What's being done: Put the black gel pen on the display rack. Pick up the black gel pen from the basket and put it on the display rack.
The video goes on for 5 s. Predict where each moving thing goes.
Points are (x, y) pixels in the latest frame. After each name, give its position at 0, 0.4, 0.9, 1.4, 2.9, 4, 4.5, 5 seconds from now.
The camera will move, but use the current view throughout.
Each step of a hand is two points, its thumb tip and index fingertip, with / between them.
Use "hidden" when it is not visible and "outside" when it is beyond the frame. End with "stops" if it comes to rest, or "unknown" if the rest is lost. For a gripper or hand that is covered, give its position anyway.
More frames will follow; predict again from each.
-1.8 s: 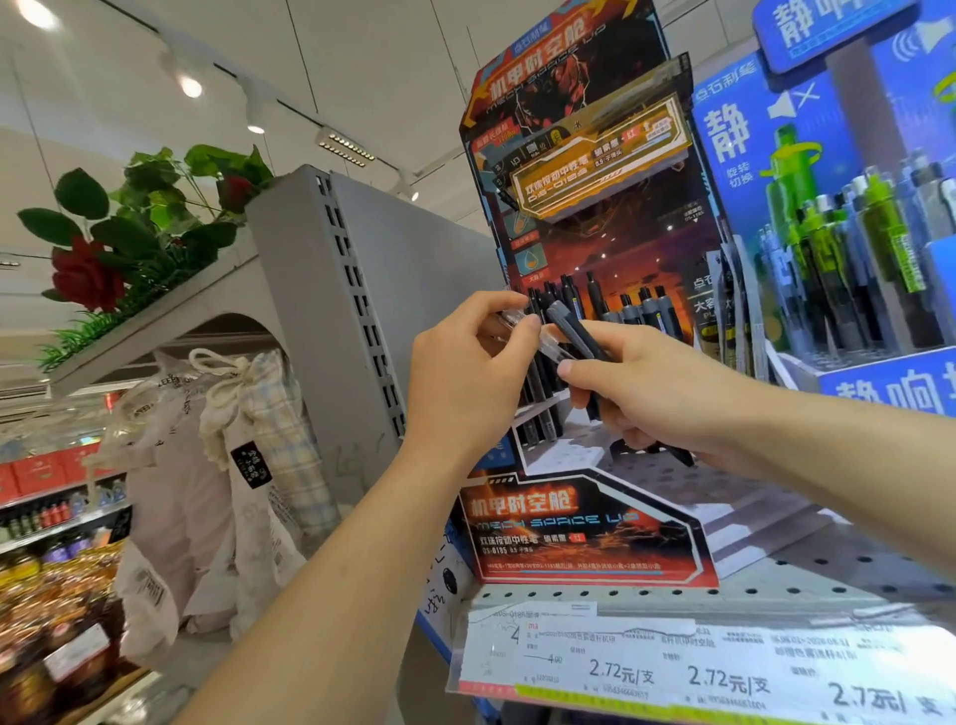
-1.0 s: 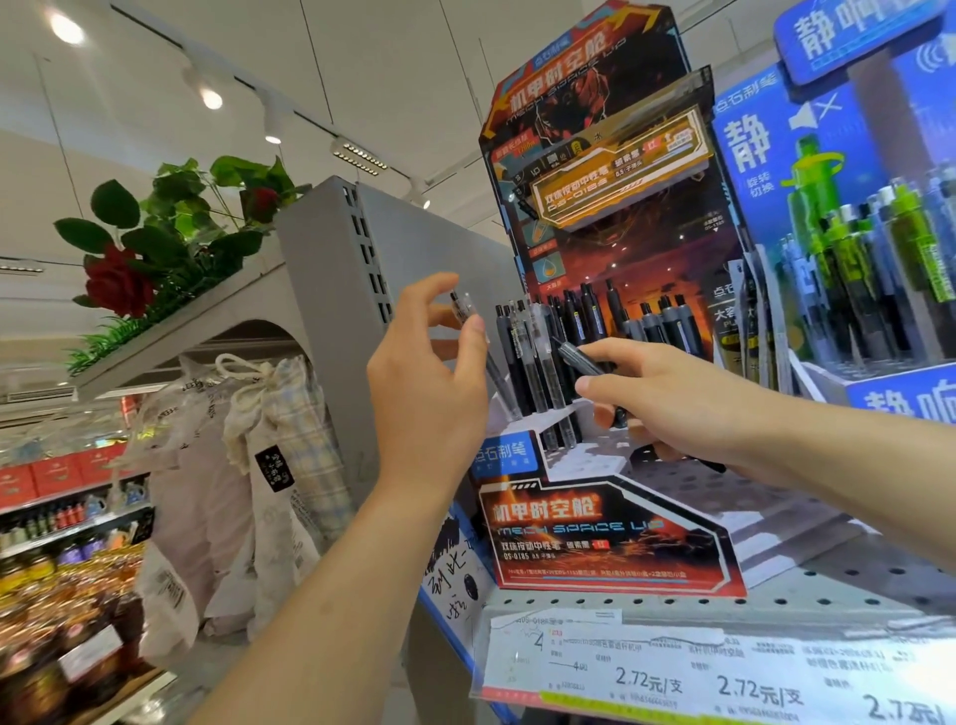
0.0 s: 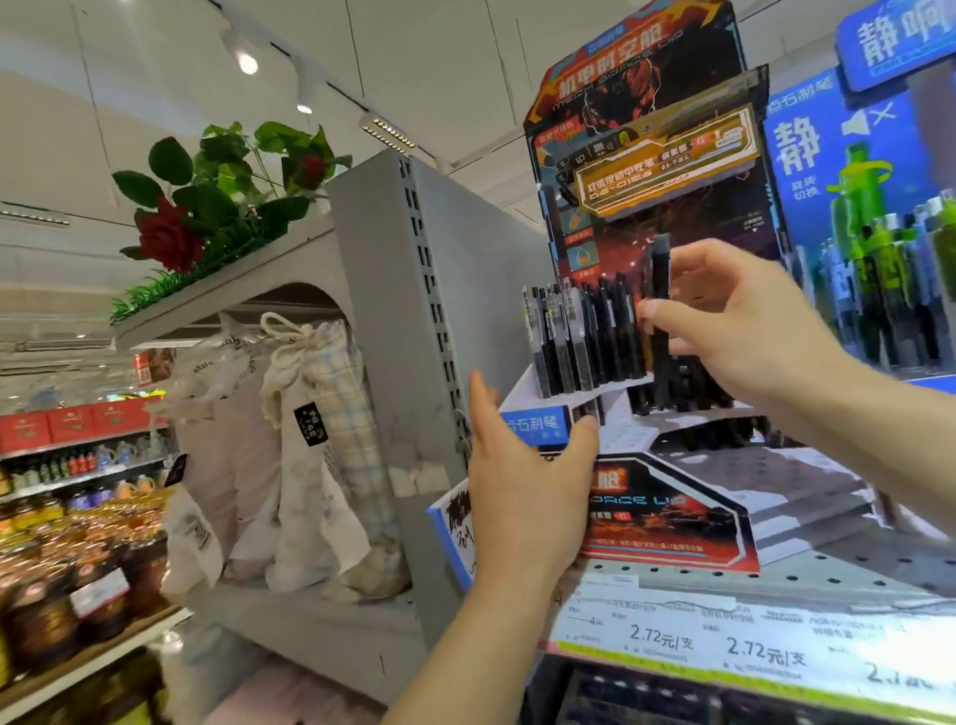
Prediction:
black gel pen: (660, 321) (587, 278) (551, 330) (553, 338) hidden hidden hidden hidden
left hand: (588, 411)/(471, 360) (591, 415)/(542, 423) (589, 416)/(540, 422) (588, 422)/(535, 410) unknown
right hand: (634, 299)/(643, 269) (574, 270)/(599, 154) (541, 331)/(540, 256) (549, 344)/(565, 258) unknown

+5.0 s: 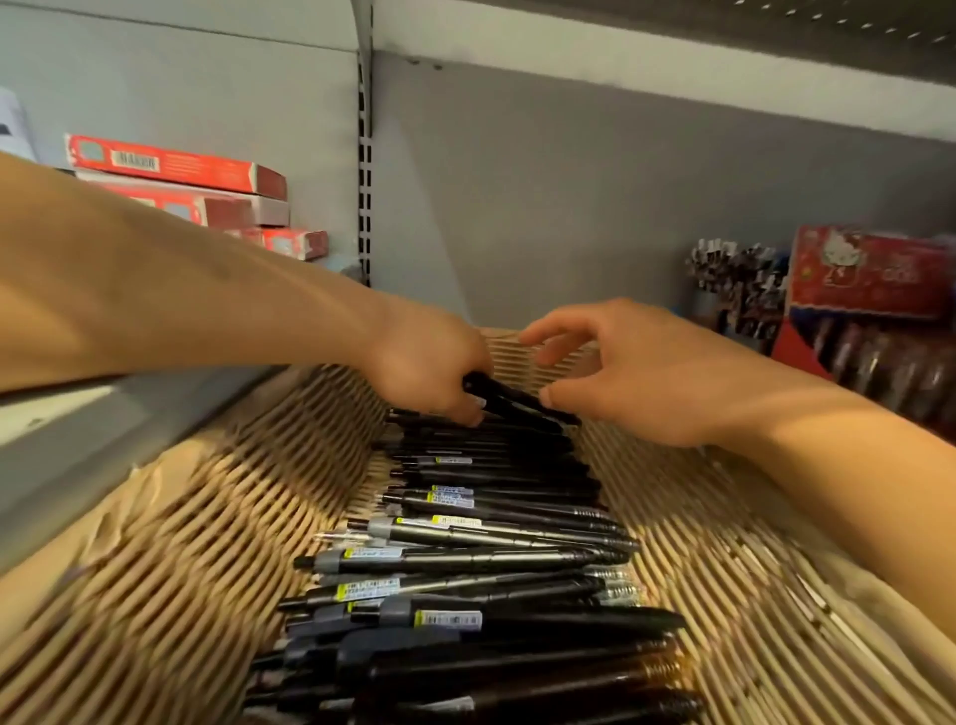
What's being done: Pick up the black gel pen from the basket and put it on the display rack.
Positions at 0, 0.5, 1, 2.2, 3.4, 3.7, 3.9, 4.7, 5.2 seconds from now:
bunch of black gel pens: (515, 401) (553, 368) (563, 385) (591, 388) (593, 374) (599, 388) (586, 401) (598, 375) (591, 385)
black gel pen: hidden hidden hidden (459, 428) (574, 399) hidden hidden hidden hidden
black gel pen: hidden hidden hidden hidden hidden (489, 435) (489, 435) (540, 364) (565, 372)
left hand: (488, 415)/(470, 401) (547, 353)/(548, 324) (543, 348)/(547, 346) (425, 434)/(431, 421) (594, 340)/(585, 328) (550, 300)/(573, 289) (473, 396)/(488, 385) (533, 341)/(542, 351) (560, 356)/(577, 328)
right hand: (530, 392)/(502, 337) (538, 382)/(524, 331) (538, 373)/(540, 381) (543, 366)/(539, 387) (542, 396)/(538, 352) (565, 394)/(560, 391) (547, 421)/(555, 412) (552, 371)/(564, 384) (553, 397)/(549, 373)

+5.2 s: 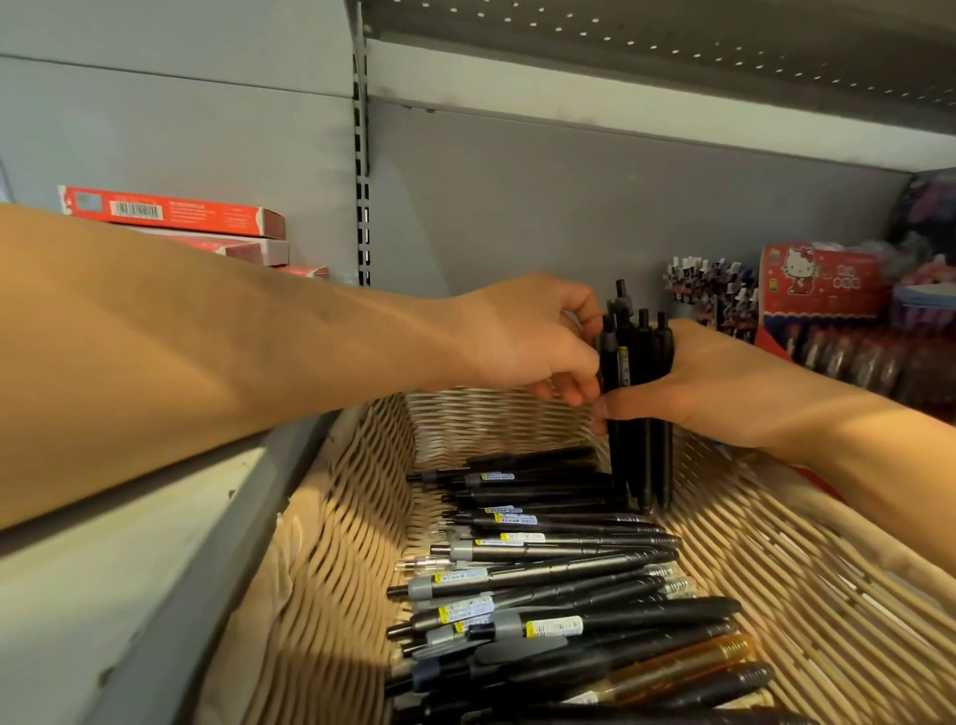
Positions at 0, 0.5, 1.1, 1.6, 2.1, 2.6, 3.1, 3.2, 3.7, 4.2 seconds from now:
bunch of black gel pens: (639, 404) (638, 408) (632, 410) (643, 401) (647, 388) (638, 402) (638, 394) (641, 386) (629, 314) outside
black gel pen: (535, 456) (535, 456) (501, 461) (558, 418) (600, 380) hidden hidden hidden hidden hidden
black gel pen: hidden hidden hidden (485, 468) (485, 468) (487, 468) (576, 424) (598, 426) hidden hidden
left hand: (587, 375)/(600, 350) (516, 460)/(544, 445) (471, 474)/(495, 449) (563, 386)/(549, 388) (601, 356)/(601, 343) (473, 476)/(471, 455) (558, 398)/(567, 382) (585, 396)/(584, 370) (574, 224)/(581, 184) outside
right hand: (587, 413)/(580, 392) (582, 424)/(587, 401) (575, 436)/(575, 414) (579, 417)/(591, 402) (584, 411)/(575, 383) (590, 425)/(580, 395) (577, 401)/(583, 380) (578, 401)/(574, 371) (547, 314)/(551, 298) outside

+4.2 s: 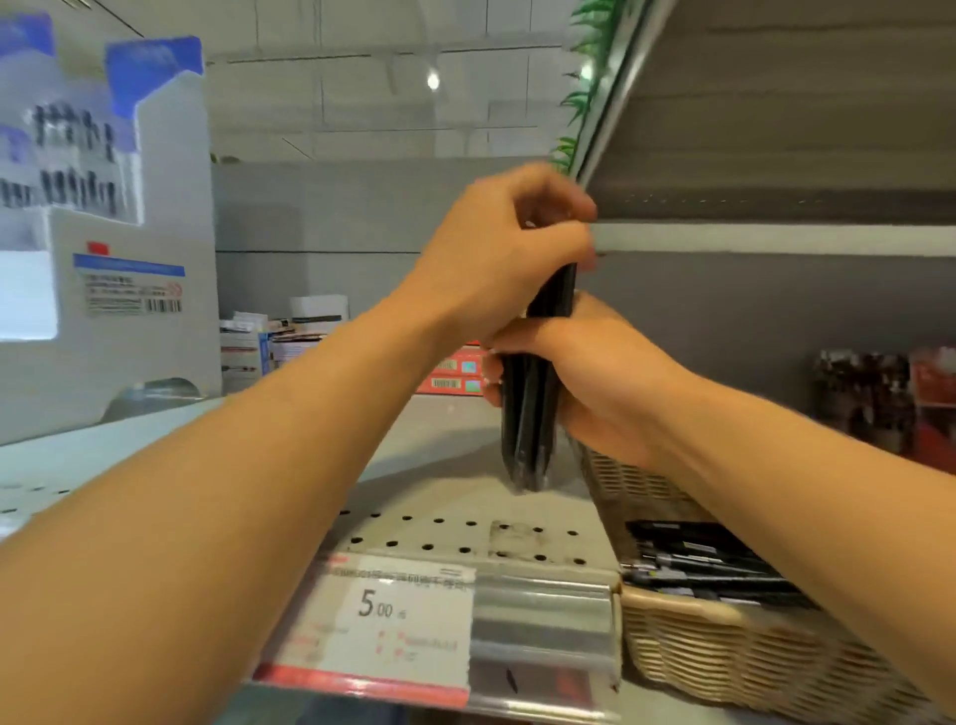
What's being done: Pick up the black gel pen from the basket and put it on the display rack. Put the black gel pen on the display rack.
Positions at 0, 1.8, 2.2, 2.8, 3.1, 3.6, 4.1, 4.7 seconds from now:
bunch of black gel pens: (538, 366) hidden hidden hidden outside outside outside outside

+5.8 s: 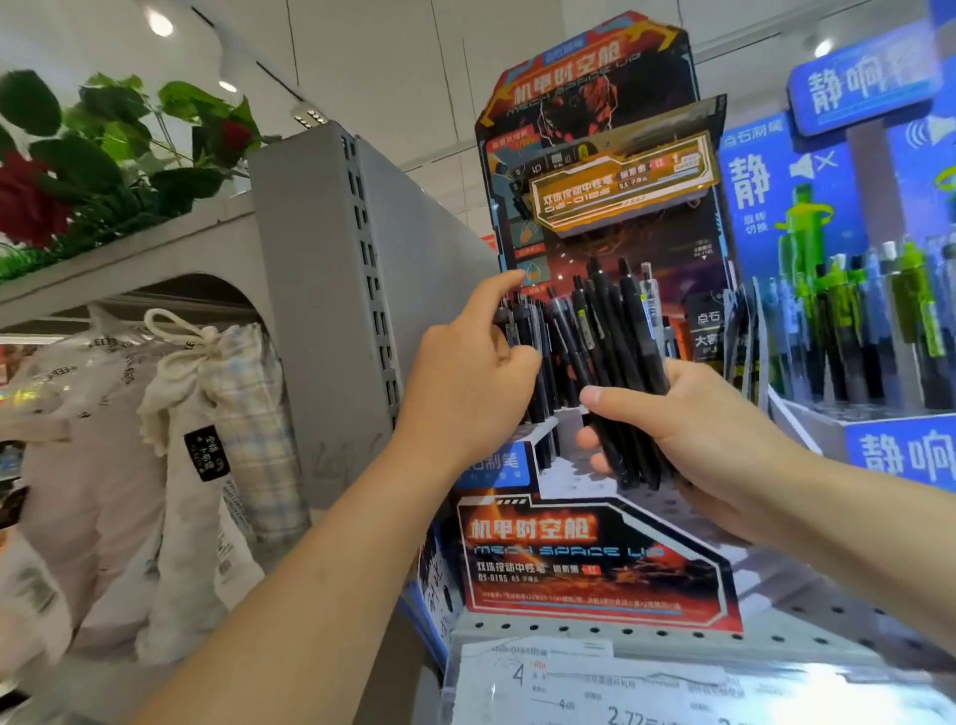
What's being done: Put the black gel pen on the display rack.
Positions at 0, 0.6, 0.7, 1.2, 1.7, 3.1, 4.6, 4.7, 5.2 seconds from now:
black gel pen: hidden (513, 342) (493, 326) (466, 341) (490, 353) hidden hidden hidden hidden
black gel pen: hidden hidden hidden hidden hidden (448, 317) (483, 340) hidden hidden
black gel pen: hidden hidden hidden hidden hidden hidden (552, 367) (543, 379) (469, 336)
left hand: (517, 340)/(527, 264) (483, 276)/(473, 237) (469, 257)/(443, 198) (464, 276)/(448, 242) (498, 341)/(481, 275) (422, 291)/(371, 228) (504, 327)/(473, 266) (526, 326)/(516, 295) (442, 282)/(409, 257)
right hand: (578, 388)/(579, 392) (574, 385)/(563, 383) (575, 380)/(566, 380) (574, 389)/(563, 384) (577, 388)/(563, 384) (583, 379)/(566, 376) (563, 404)/(559, 396) (553, 411)/(555, 414) (593, 375)/(582, 416)

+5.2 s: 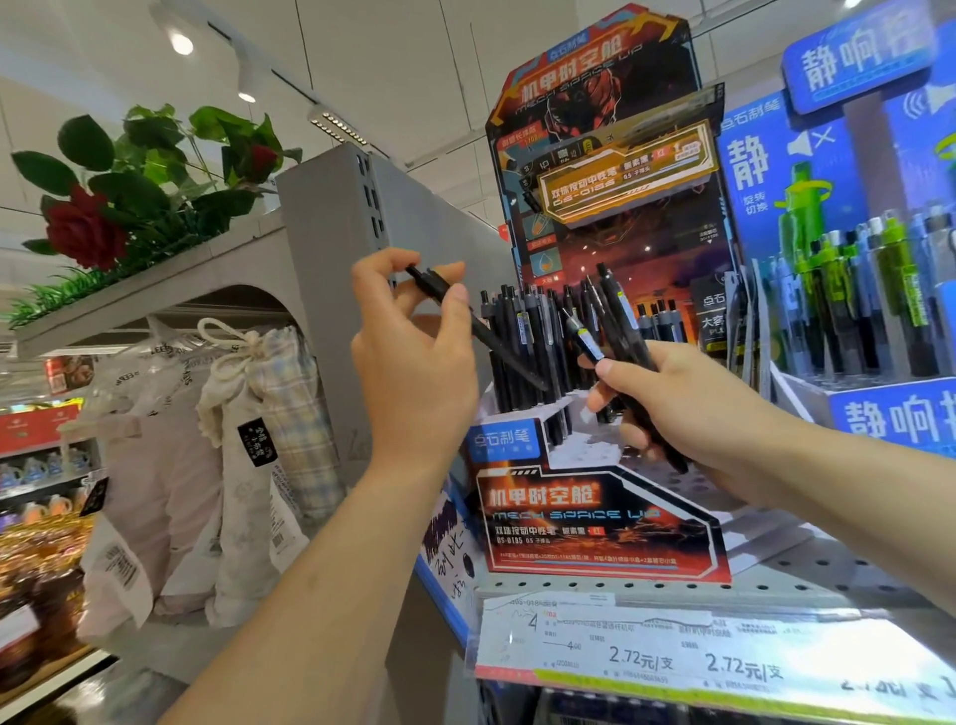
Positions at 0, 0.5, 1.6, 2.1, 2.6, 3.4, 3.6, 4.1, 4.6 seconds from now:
bunch of black gel pens: (630, 363) (625, 370) (597, 373) (615, 366) (605, 367) (611, 370) (619, 364) (620, 362) (618, 352)
black gel pen: (480, 329) (518, 327) hidden hidden hidden hidden hidden hidden hidden
black gel pen: hidden hidden (562, 376) (444, 344) (461, 342) (492, 346) (485, 336) hidden hidden
black gel pen: hidden hidden hidden hidden hidden (579, 377) (579, 379) (503, 349) (460, 347)
left hand: (453, 281)/(422, 262) (524, 323)/(495, 230) (545, 341)/(537, 318) (423, 301)/(389, 259) (448, 303)/(430, 246) (494, 359)/(479, 272) (495, 341)/(459, 260) (462, 316)/(430, 266) (429, 308)/(412, 274)
right hand: (597, 359)/(589, 397) (591, 366)/(595, 407) (566, 385)/(549, 382) (585, 372)/(558, 367) (577, 379)/(566, 392) (582, 382)/(595, 416) (583, 376)/(579, 403) (581, 370)/(558, 369) (587, 358)/(562, 361)

